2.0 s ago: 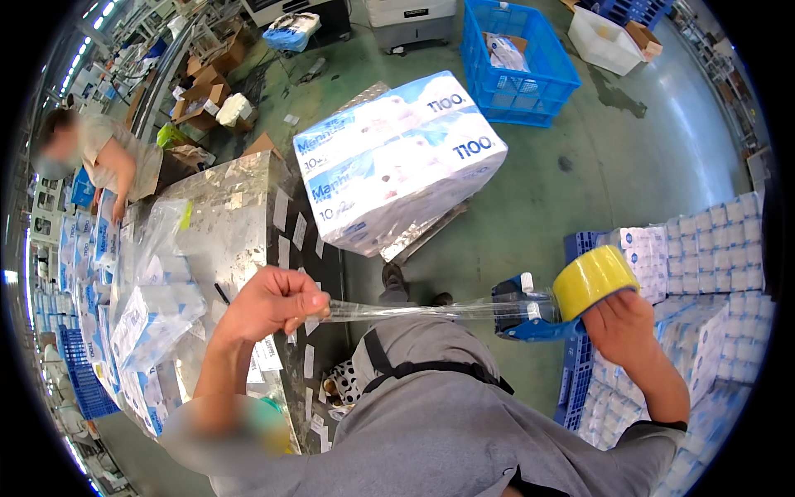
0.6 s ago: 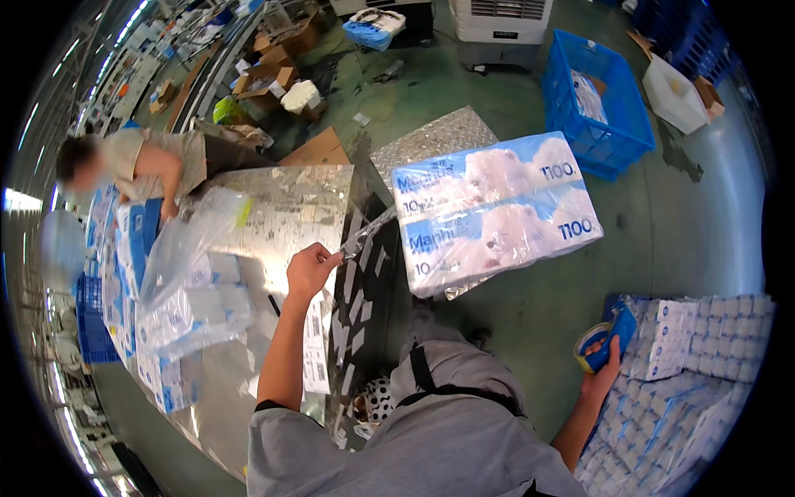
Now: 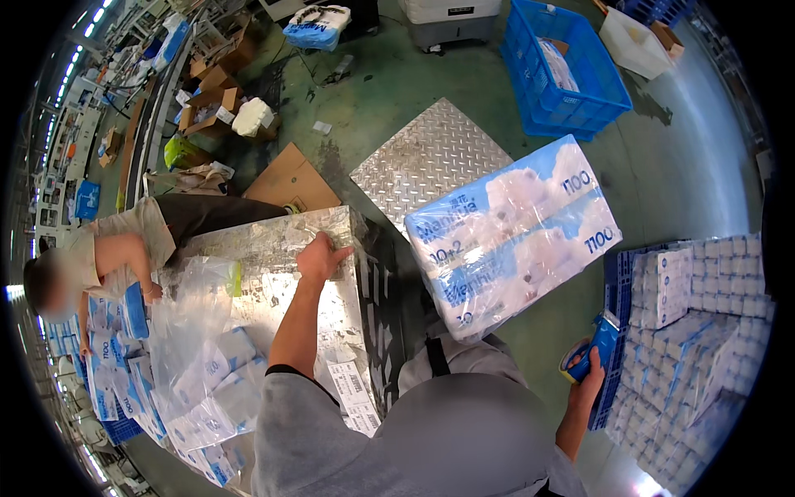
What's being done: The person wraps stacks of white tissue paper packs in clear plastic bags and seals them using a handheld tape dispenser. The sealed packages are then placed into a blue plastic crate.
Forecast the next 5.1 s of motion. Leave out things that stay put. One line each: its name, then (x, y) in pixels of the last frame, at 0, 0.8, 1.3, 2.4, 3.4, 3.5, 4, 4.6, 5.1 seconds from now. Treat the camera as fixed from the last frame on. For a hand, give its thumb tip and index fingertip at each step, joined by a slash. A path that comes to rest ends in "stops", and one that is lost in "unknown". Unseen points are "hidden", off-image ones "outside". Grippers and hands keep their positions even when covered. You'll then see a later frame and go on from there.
blue tape dispenser with yellowish tape roll: (591, 352) (533, 342) (507, 364) (475, 371) (491, 303) (496, 293) (487, 296) (496, 281) (496, 281)
left hand: (350, 251)/(326, 246) (412, 297)/(409, 262) (464, 383)/(487, 351) (438, 304)/(441, 312) (465, 283)/(451, 268) (469, 284)/(456, 268) (460, 282)/(456, 271) (436, 266)/(442, 272) (424, 251)/(427, 256)
right hand: (597, 347)/(587, 352) (523, 367)/(532, 350) (506, 390)/(512, 369) (469, 417)/(481, 402) (483, 338)/(498, 320) (490, 326)/(505, 307) (494, 289)/(503, 260) (459, 265)/(456, 244) (472, 245)/(485, 241)

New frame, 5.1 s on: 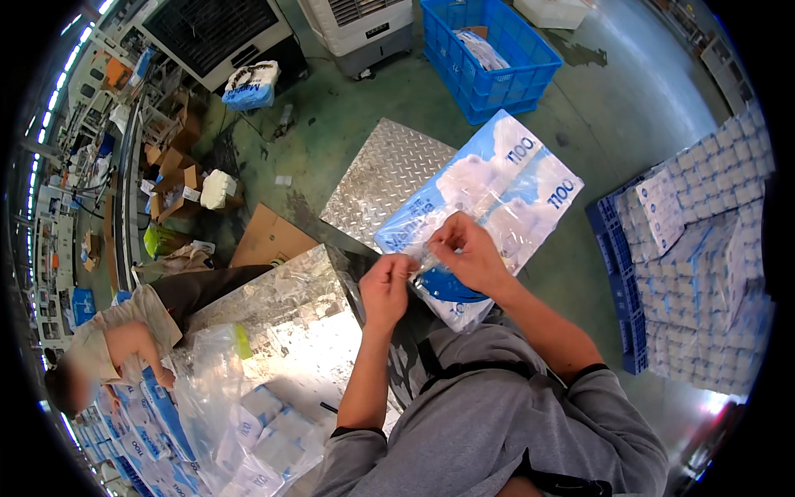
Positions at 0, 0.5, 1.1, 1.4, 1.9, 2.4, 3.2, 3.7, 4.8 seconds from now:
blue tape dispenser with yellowish tape roll: (452, 282) (452, 282) (452, 282) (452, 282) (452, 282) (469, 257) (485, 289) (448, 260) (447, 261)
left hand: (398, 260)/(403, 264) (408, 249)/(391, 236) (457, 203)/(456, 179) (455, 201)/(454, 182) (451, 197)/(444, 183) (420, 206)/(407, 199) (359, 216)/(339, 223) (373, 177)/(361, 177) (375, 249)/(371, 246)
right hand: (439, 241)/(449, 233) (443, 224)/(444, 213) (471, 199)/(467, 187) (471, 193)/(468, 182) (487, 188)/(493, 169) (459, 291)/(477, 268) (506, 322)/(508, 322) (458, 287)/(460, 296) (456, 276)/(457, 288)

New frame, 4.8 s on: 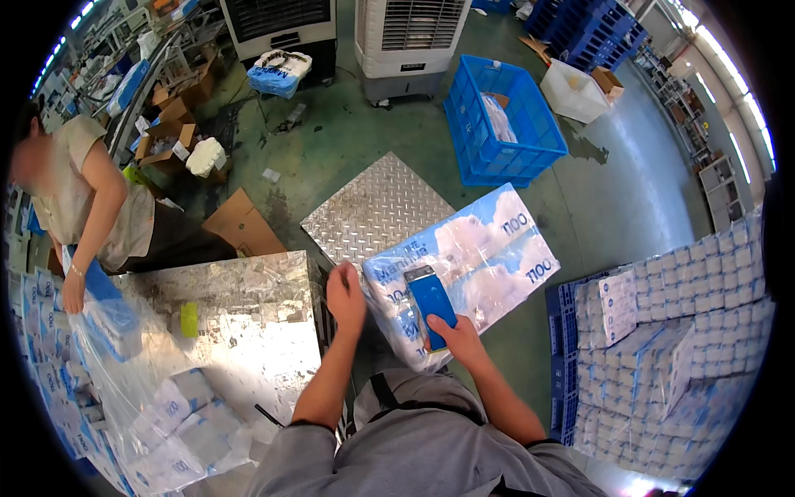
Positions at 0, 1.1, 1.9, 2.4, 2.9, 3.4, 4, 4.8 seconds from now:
blue tape dispenser with yellowish tape roll: (431, 302) (480, 397) (467, 371) (496, 392) (538, 358) (548, 308) (548, 256) (535, 242)
left hand: (357, 272)/(352, 268) (423, 338)/(417, 326) (445, 344)/(450, 311) (453, 334)/(448, 310) (500, 326)/(501, 329) (517, 281)/(518, 285) (472, 169)/(468, 177) (490, 203)/(482, 190)
right hand: (432, 317)/(427, 329) (484, 412)/(479, 421) (460, 369)/(462, 378) (490, 387)/(492, 394) (538, 382)/(542, 379) (555, 334)/(553, 335) (552, 270)/(541, 291) (537, 251)/(528, 274)

